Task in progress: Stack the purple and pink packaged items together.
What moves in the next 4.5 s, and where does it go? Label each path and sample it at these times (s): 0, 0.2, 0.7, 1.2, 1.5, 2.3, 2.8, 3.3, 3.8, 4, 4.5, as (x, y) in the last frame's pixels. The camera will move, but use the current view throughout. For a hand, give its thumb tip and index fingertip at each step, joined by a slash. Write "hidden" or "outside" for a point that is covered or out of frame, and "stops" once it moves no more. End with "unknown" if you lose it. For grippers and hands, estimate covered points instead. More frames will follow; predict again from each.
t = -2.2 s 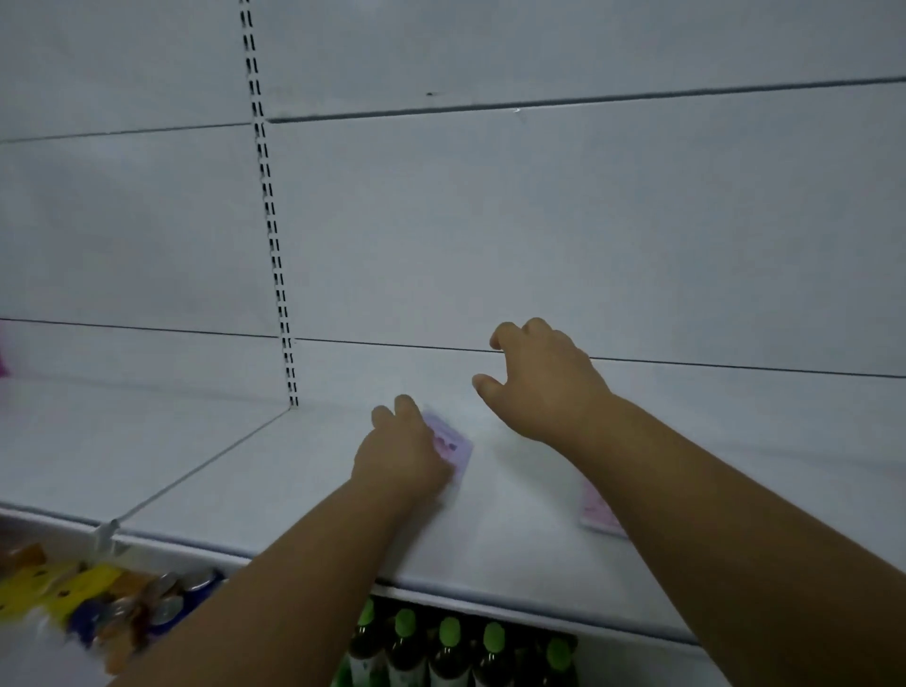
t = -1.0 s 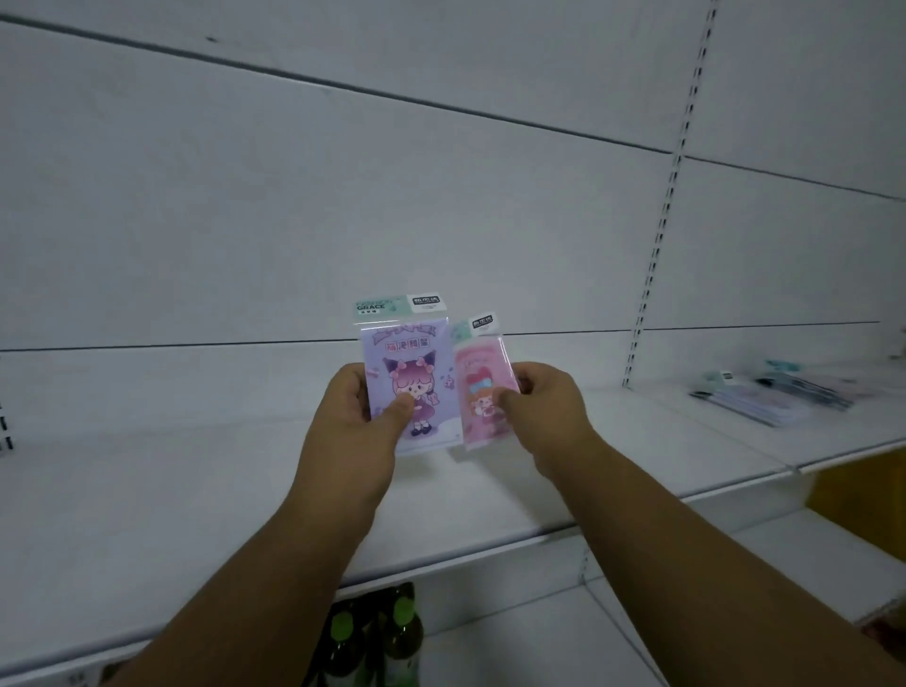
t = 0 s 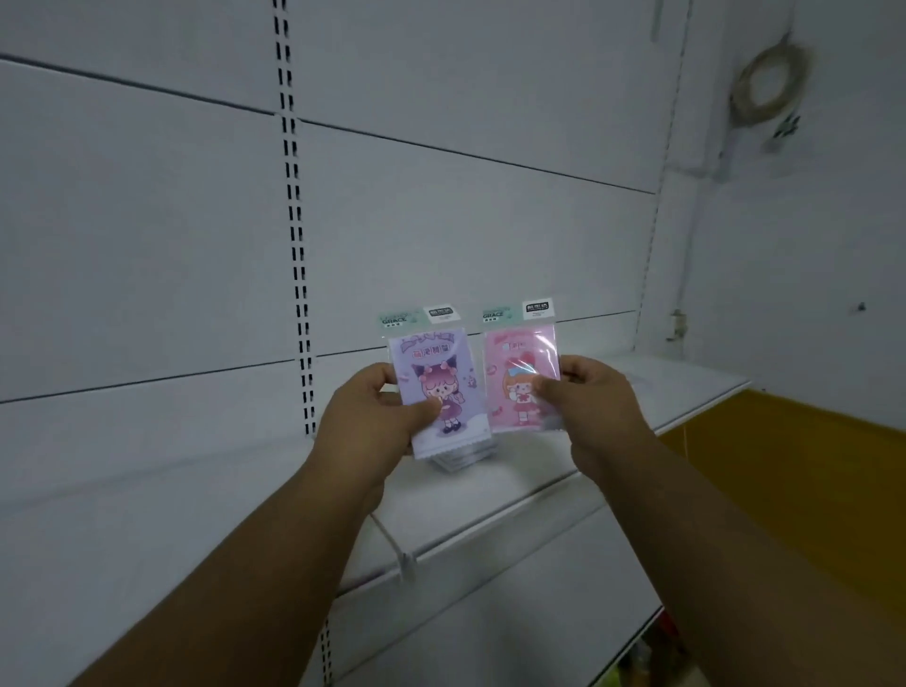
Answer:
purple cartoon-girl notebook pack: (436, 385) (447, 396) (466, 427) (467, 445) (467, 445) hidden hidden hidden hidden hidden hidden
pink cartoon-girl notebook pack: (521, 368) (520, 348) (489, 364) (470, 397) (455, 414) (455, 417) (462, 405) (460, 385) (456, 395) (454, 395) (465, 385)
pile of lilac notebook packs: (466, 458) (466, 458) (466, 458) (466, 458) (466, 458) (454, 458) (463, 454) (461, 435) hidden hidden hidden
left hand: (436, 406)/(426, 385) (441, 406)/(428, 392) (445, 420)/(420, 421) (405, 371)/(403, 376) (412, 387)/(396, 386) (429, 409)/(410, 433) (440, 408)/(427, 413) (443, 401)/(424, 366) (440, 400)/(424, 386) (434, 428)/(425, 397) (435, 428)/(415, 403)
right hand: (537, 383)/(532, 372) (530, 364)/(526, 351) (480, 371)/(473, 367) (466, 395)/(459, 395) (451, 412)/(478, 412) (446, 409)/(470, 421) (451, 396)/(458, 415) (445, 392)/(442, 370) (456, 375)/(434, 379) (450, 392)/(435, 391) (456, 382)/(453, 387)

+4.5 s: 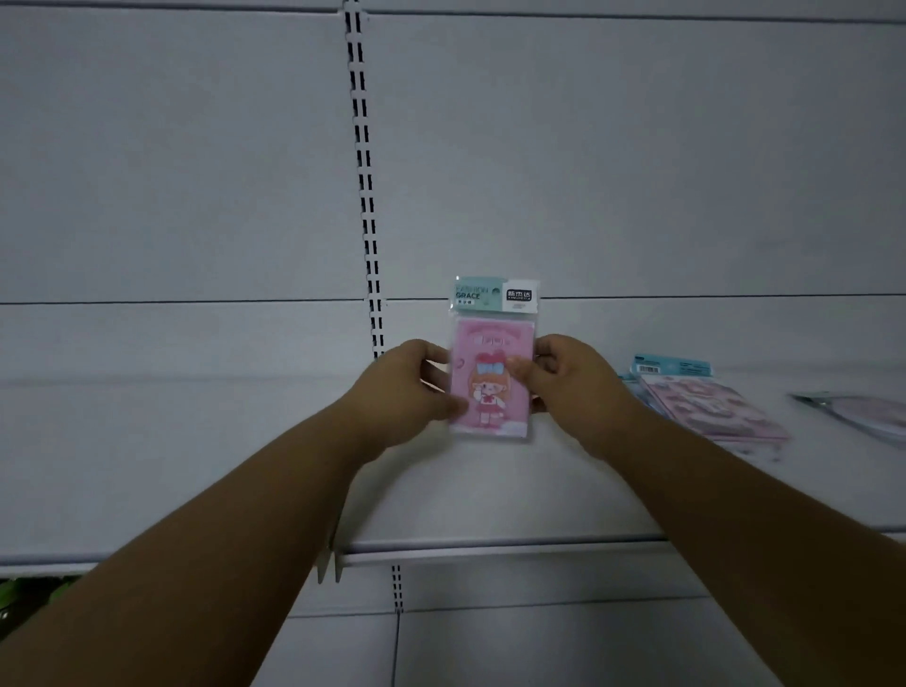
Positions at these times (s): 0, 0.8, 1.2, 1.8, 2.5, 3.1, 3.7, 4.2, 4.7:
pink cartoon-girl notebook pack: (493, 363) (497, 405) (497, 408) (491, 406) stops
left hand: (465, 409)/(453, 371) (484, 420)/(457, 436) (481, 441)/(453, 456) (471, 448)/(452, 453) (468, 439)/(447, 446) (459, 429)/(444, 441) (465, 423)/(447, 444) (450, 388)/(457, 402) (450, 386)/(456, 420)
right hand: (506, 357)/(508, 362) (532, 397)/(550, 440) (524, 437)/(546, 447) (529, 450)/(548, 456) (530, 444)/(546, 453) (535, 434)/(551, 450) (533, 428)/(553, 449) (534, 386)/(535, 410) (527, 386)/(530, 411)

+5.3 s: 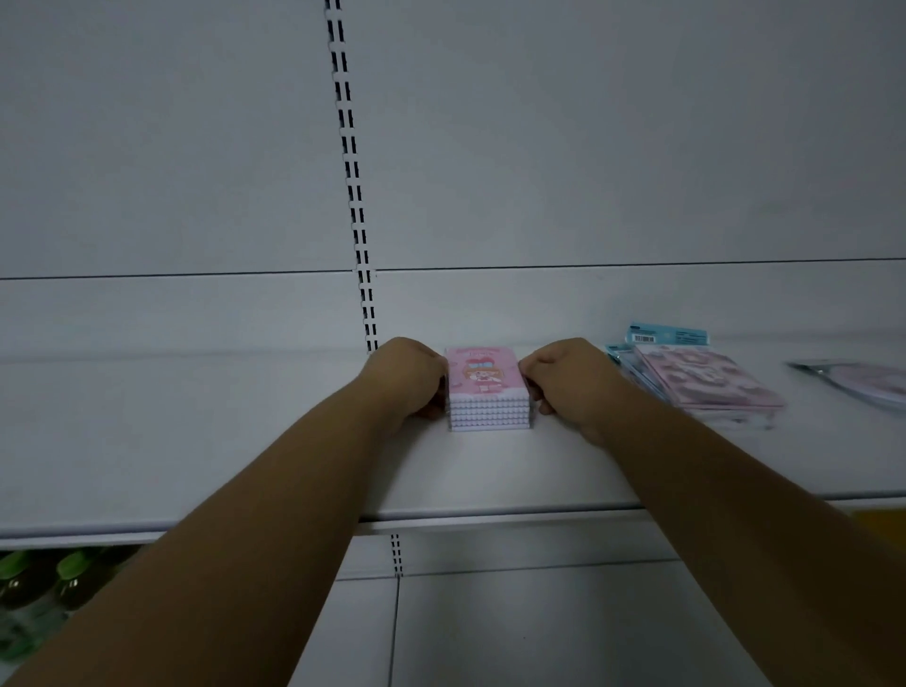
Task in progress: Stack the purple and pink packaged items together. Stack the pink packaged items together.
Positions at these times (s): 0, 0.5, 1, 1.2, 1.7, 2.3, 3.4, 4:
stack of pink packs with blue headers: (701, 377) (701, 377) (701, 377) (701, 377) (701, 377) (699, 379) (693, 344) (681, 367)
left hand: (440, 366)/(445, 383) (465, 413)/(439, 429) (448, 412)/(439, 421) (447, 410)/(437, 420) (457, 412)/(437, 436) (679, 365)/(642, 372) (680, 372)/(685, 322) (651, 373)/(647, 391)
right hand: (533, 361)/(517, 383) (528, 415)/(549, 427) (528, 413)/(539, 421) (529, 416)/(540, 427) (583, 401)/(591, 410) (725, 360)/(738, 380) (704, 361)/(694, 338) (697, 365)/(704, 387)

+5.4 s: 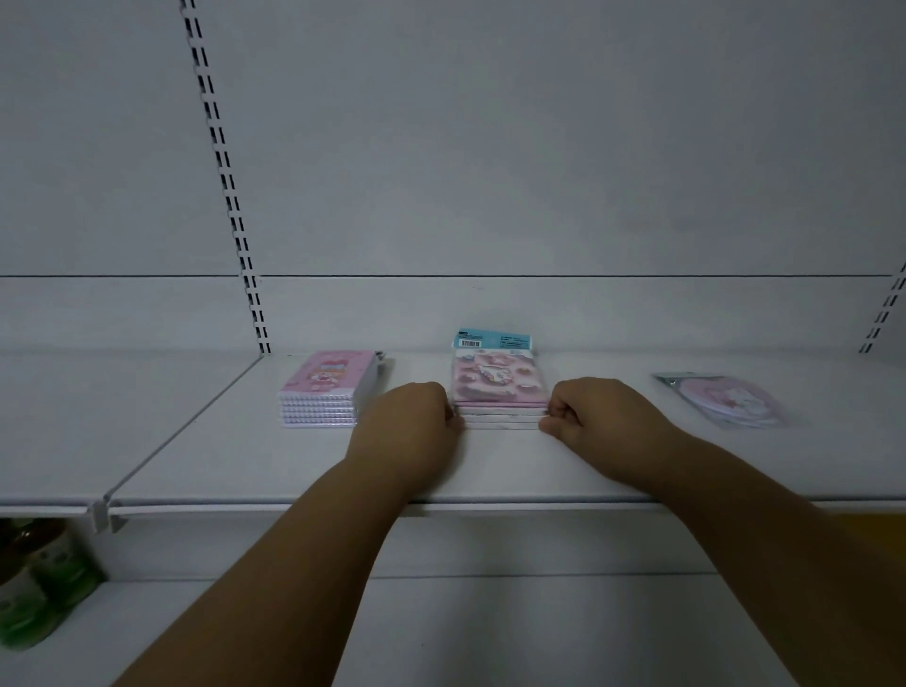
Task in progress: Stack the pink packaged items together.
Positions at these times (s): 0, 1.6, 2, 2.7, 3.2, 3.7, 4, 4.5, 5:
pink heart-shaped notepad packs: (723, 398) (723, 398) (723, 398) (723, 398) (723, 398) (723, 398) (717, 398) (693, 399) (672, 401)
left hand: (456, 404)/(441, 418) (453, 357)/(447, 378) (452, 367)/(448, 386) (457, 410)/(440, 421) (466, 401)/(452, 412) (699, 383)/(672, 396) (699, 393)/(677, 402) (703, 395)/(667, 399) (666, 403)/(636, 412)
right hand: (537, 414)/(555, 422) (540, 366)/(538, 378) (530, 363)/(545, 386) (544, 417)/(560, 425) (581, 410)/(585, 417) (759, 374)/(786, 398) (755, 388)/(794, 397) (744, 392)/(773, 415) (723, 414)/(751, 427)

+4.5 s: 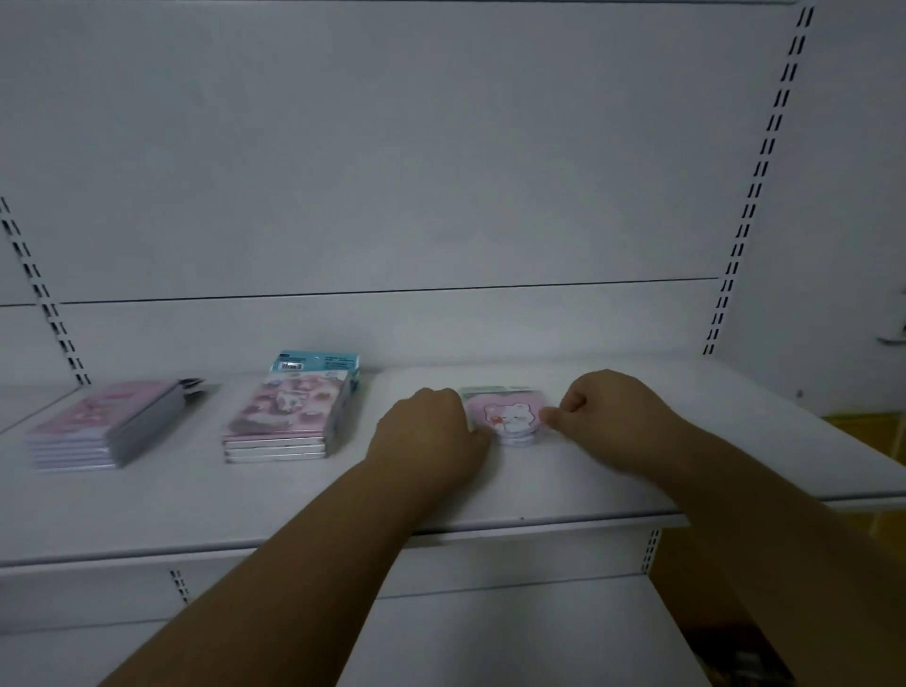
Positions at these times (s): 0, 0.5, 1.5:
pink heart-shaped notepad packs: (505, 414) (478, 418) (483, 419)
left hand: (487, 412)/(462, 418) (451, 423)/(429, 433) (441, 422)/(444, 417)
right hand: (539, 406)/(574, 427) (507, 432)/(542, 442) (519, 437)/(530, 438)

